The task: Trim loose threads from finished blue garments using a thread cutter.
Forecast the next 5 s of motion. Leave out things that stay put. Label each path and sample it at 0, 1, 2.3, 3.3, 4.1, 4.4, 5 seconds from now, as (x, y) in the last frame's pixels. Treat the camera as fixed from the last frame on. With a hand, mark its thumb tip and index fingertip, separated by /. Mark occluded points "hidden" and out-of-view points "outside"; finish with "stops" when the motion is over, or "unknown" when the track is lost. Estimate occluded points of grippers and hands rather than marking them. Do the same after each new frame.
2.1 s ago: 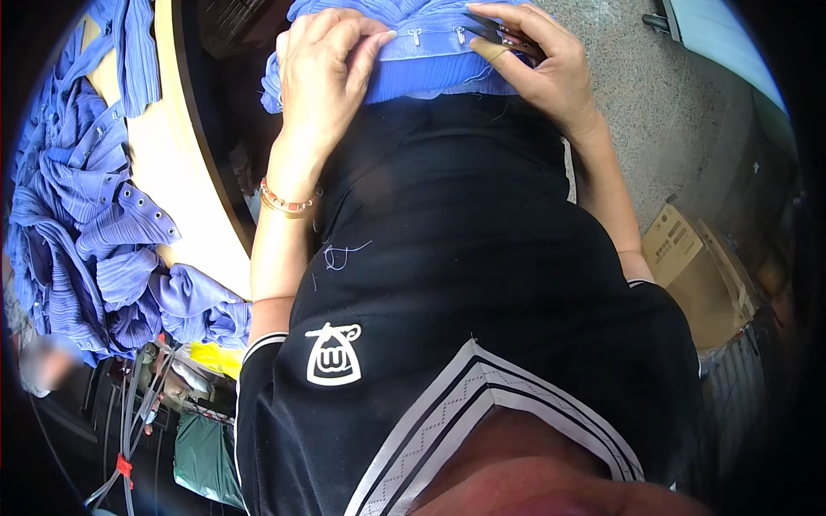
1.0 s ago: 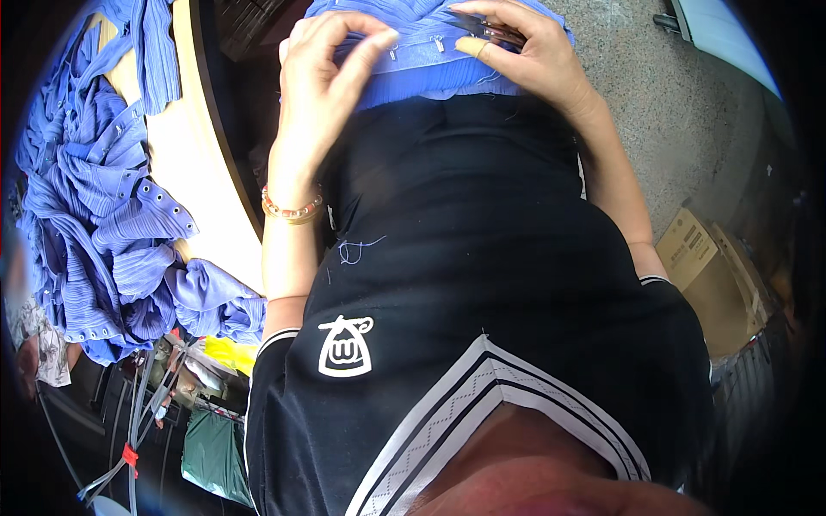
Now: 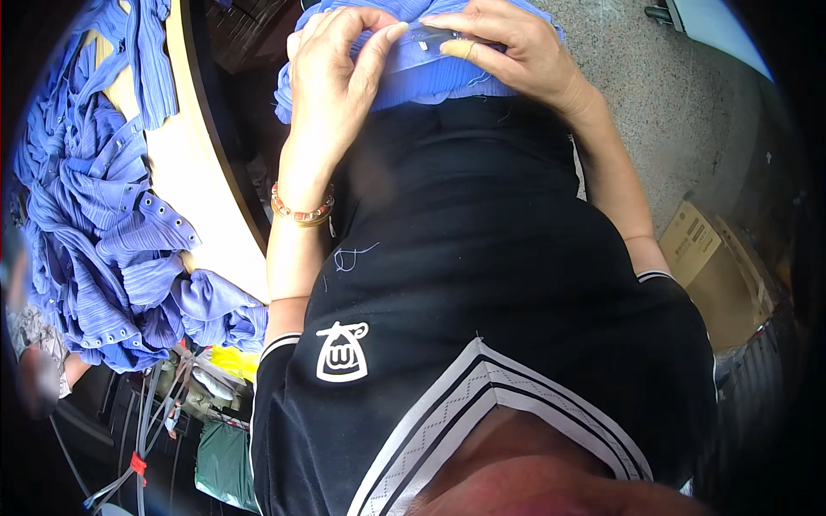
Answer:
blue ribbed garment: (416, 62) (443, 57) (442, 56) (415, 58) (446, 53) (444, 48) (439, 53)
black thread cutter: (462, 39) (515, 23) (483, 35) (492, 26) (534, 15) (539, 16) (524, 16)
left hand: (398, 35)/(388, 28) (435, 48)/(432, 29) (429, 29)/(418, 28) (360, 15)/(377, 16) (438, 34)/(435, 23) (414, 23)/(409, 24) (396, 33)/(392, 13)
right hand: (450, 56)/(436, 27) (503, 34)/(491, 3) (486, 45)/(473, 16) (470, 43)/(453, 11) (510, 24)/outside (515, 23)/outside (521, 18)/outside

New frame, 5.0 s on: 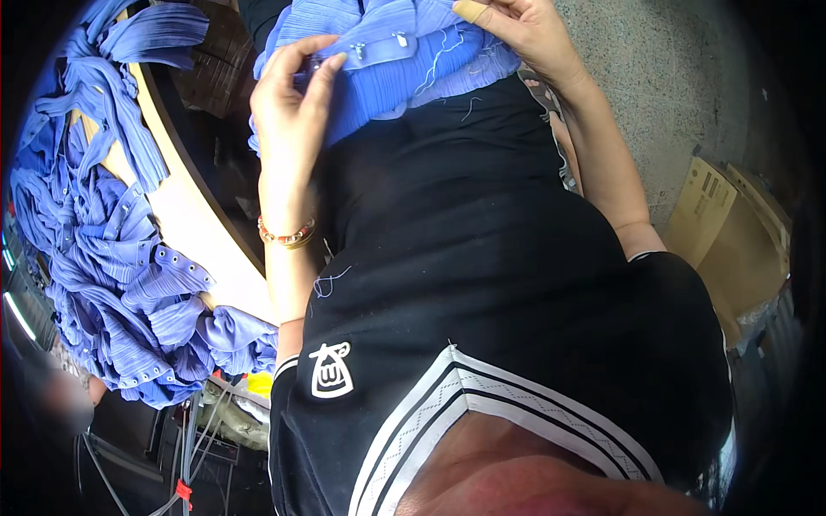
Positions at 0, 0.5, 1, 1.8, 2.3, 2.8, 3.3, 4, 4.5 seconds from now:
blue ribbed garment: (385, 67) (368, 70) (388, 62) (379, 66) (373, 65) (373, 65) (374, 71) (363, 69) (374, 49)
black thread cutter: (457, 6) (445, 11) (438, 10) (426, 26) (434, 19) (409, 26) (409, 36) (422, 45) outside
left hand: (339, 59)/(330, 42) (316, 64)/(311, 47) (388, 40)/(360, 27) (364, 24)/(354, 20) (366, 28)/(358, 29) (376, 30)/(365, 27) (371, 30)/(363, 34) (318, 70)/(294, 30) (373, 26)/outside
right hand: (455, 9)/outside (425, 29)/(406, 4) (424, 28)/(409, 3) (417, 36)/(403, 9) (420, 28)/(399, 3) (408, 39)/(389, 16) (412, 54)/(394, 34) (413, 67)/(383, 25) outside

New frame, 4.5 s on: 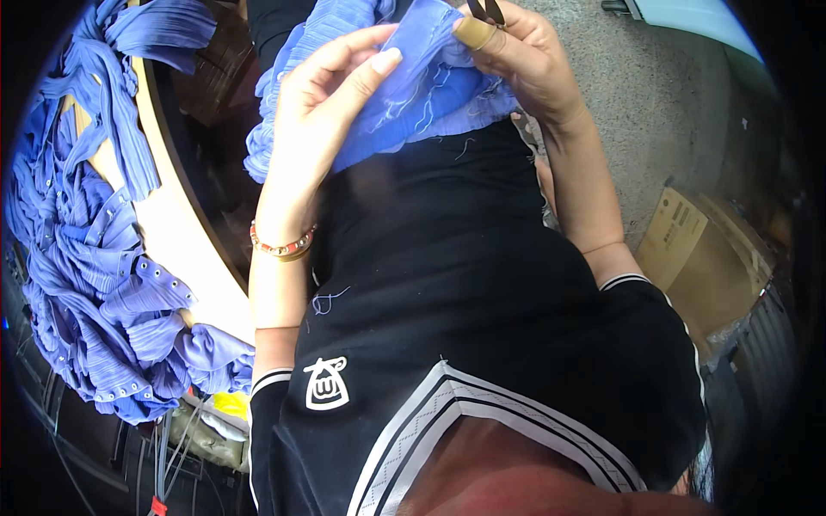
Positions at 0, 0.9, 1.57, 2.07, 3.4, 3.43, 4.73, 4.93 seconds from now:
blue ribbed garment: (394, 90) (390, 86) (382, 95) (396, 103) (404, 98) (402, 97) (369, 110) (365, 108)
black thread cutter: (488, 15) (446, 49) (453, 62) (501, 30) (608, 15) (611, 15) (405, 90) (404, 86)
left hand: (394, 65)/(396, 28) (369, 52)/(364, 32) (345, 47)/(349, 24) (399, 32)/(416, 20) (302, 124)/(314, 102) (294, 124)/(305, 103) (318, 107)/(322, 100) (310, 102)/(317, 97)
right hand: (458, 43)/(441, 48) (433, 72)/(420, 29) (439, 82)/(425, 30) (455, 31)/(445, 15) (584, 20)/(586, 26) (588, 19)/(592, 29) (398, 106)/(384, 76) (401, 105)/(382, 69)

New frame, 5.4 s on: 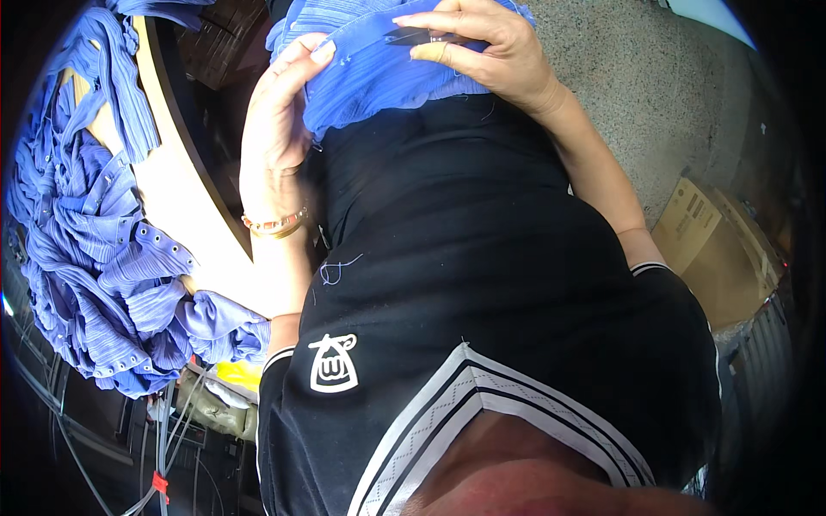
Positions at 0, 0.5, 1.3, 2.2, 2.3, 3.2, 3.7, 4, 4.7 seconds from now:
blue ribbed garment: (385, 62) (369, 68) (390, 62) (394, 51) (391, 52) (385, 51) (362, 54) outside outside
black thread cutter: (423, 37) (415, 35) outside outside outside outside (448, 10) (410, 31) hidden
left hand: (321, 51)/(333, 43) (319, 52)/(335, 43) (319, 71)/(330, 53) (260, 86)/(284, 58) (254, 91)/(278, 59) (221, 94)/(241, 66) (273, 77)/(271, 62) (334, 65)/(315, 35) (352, 8)/outside
right hand: (419, 56)/(403, 22) (405, 61)/(382, 19) (467, 23)/(465, 11) outside outside outside (423, 23)/outside (369, 88)/(354, 49) unknown

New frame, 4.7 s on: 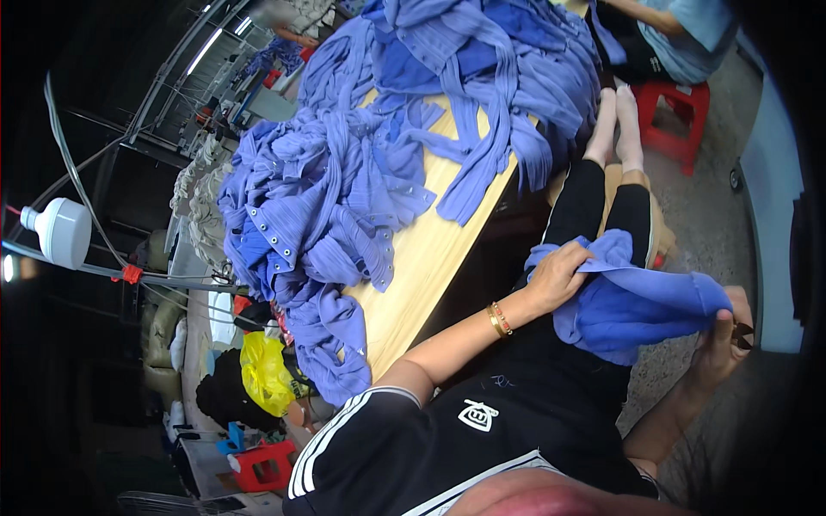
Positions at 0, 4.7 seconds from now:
right hand: (703, 310)/(701, 304) (608, 103)/(587, 111)

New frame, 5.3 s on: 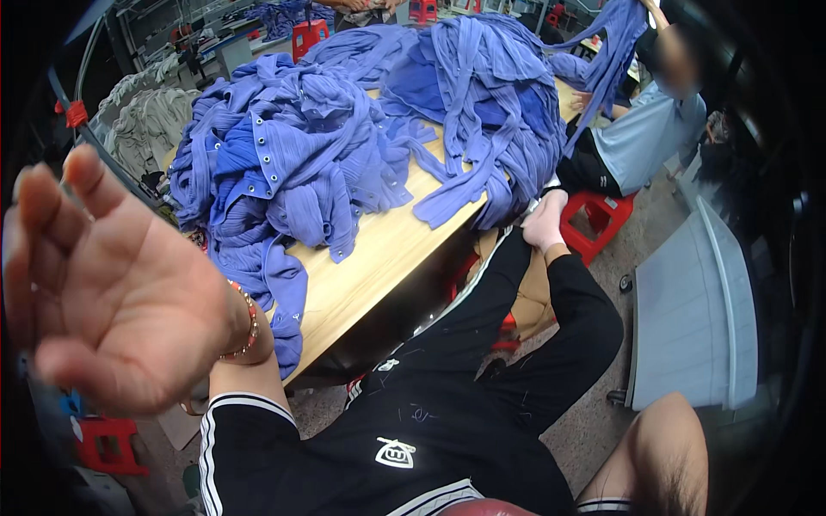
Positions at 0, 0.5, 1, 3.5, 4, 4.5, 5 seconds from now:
black thread cutter: hidden hidden (718, 341) hidden hidden (583, 269) (602, 265)
blue ribbed garment: (297, 135) (297, 135) (293, 148) (497, 272) (603, 307) (535, 275) (539, 274)
right hand: (549, 191)/(530, 193) (502, 205)/(487, 218) (715, 311)/(709, 295) (644, 355)/(641, 345) (656, 289)/(652, 275) (552, 268)/(563, 238) (573, 265)/(572, 260)

